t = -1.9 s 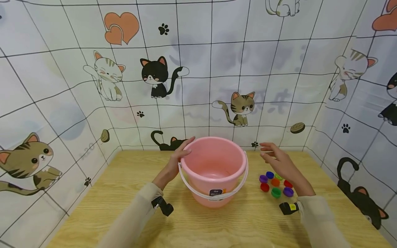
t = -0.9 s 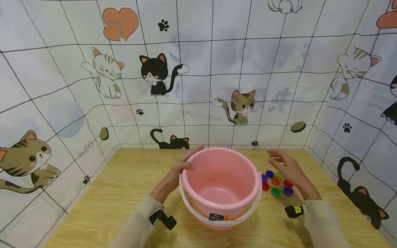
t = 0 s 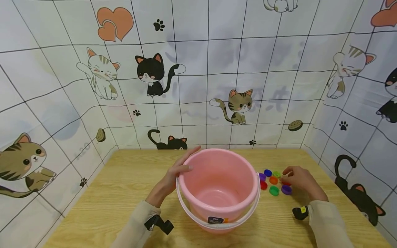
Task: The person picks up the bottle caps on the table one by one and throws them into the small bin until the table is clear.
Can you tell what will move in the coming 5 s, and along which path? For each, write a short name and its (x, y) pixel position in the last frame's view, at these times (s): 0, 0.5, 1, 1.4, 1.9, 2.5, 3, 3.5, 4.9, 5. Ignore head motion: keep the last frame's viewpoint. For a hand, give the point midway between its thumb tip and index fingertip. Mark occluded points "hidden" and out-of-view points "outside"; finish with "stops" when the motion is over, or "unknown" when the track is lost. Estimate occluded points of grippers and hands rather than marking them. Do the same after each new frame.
red bottle cap: (286, 183) (285, 180) (285, 180) (285, 178) (284, 174) (284, 170) (282, 168) (281, 166) (273, 163) (272, 163)
right hand: (286, 177) (286, 179) (287, 179) (286, 178) (286, 174) (285, 171) (284, 169) (282, 167) (275, 165) (274, 165)

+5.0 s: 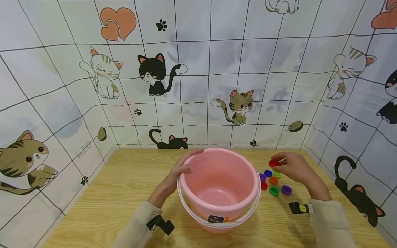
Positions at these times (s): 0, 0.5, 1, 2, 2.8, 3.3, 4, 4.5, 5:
red bottle cap: (273, 163) (272, 162) (270, 160) (268, 157) (265, 155) (261, 155) (255, 158) (248, 160) (241, 160)
right hand: (274, 165) (272, 164) (270, 163) (268, 159) (266, 158) (261, 158) (254, 160) (249, 162) (240, 163)

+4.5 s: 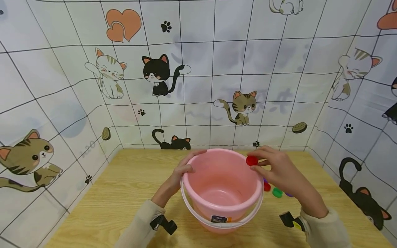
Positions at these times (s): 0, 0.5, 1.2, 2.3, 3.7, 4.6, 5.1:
red bottle cap: (252, 161) (244, 160) (233, 153) (225, 150) (222, 153) (222, 153) (233, 201)
right hand: (252, 163) (243, 164) (231, 158) (225, 153) stops

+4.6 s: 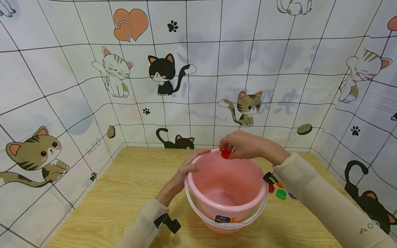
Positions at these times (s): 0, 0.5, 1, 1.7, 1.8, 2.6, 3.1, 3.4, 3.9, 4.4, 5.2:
red bottle cap: (226, 154) (237, 201) stops
right hand: (227, 156) (229, 155) (237, 152) (266, 157) (270, 159) (289, 178) (296, 187) (299, 191) (299, 194) (296, 195) (298, 192)

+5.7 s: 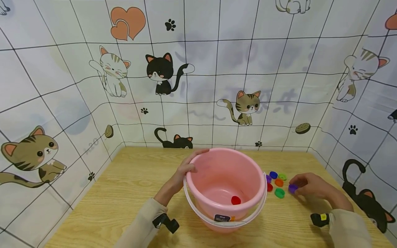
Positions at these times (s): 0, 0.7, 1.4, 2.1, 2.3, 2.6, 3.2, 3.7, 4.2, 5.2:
purple bottle cap: (293, 189) (292, 185) (291, 182) (289, 178) (289, 177) (288, 175) (284, 173) (281, 173) (281, 170) (277, 169)
right hand: (295, 189) (293, 185) (292, 182) (289, 178) (289, 177) (287, 176) (283, 175) (280, 174) (280, 171) (278, 170)

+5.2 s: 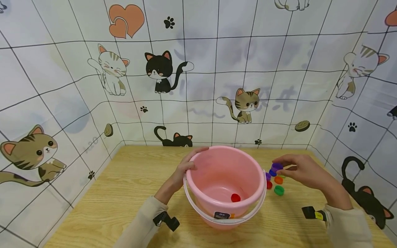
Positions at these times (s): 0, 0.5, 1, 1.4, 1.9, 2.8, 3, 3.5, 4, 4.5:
purple bottle cap: (277, 167) (275, 167) (272, 164) (271, 162) (265, 158) (250, 149) (246, 148) (240, 145) (233, 140) (230, 141)
right hand: (277, 168) (276, 168) (273, 166) (272, 163) (266, 160) (251, 151) (247, 150) (241, 147) (233, 142) (231, 144)

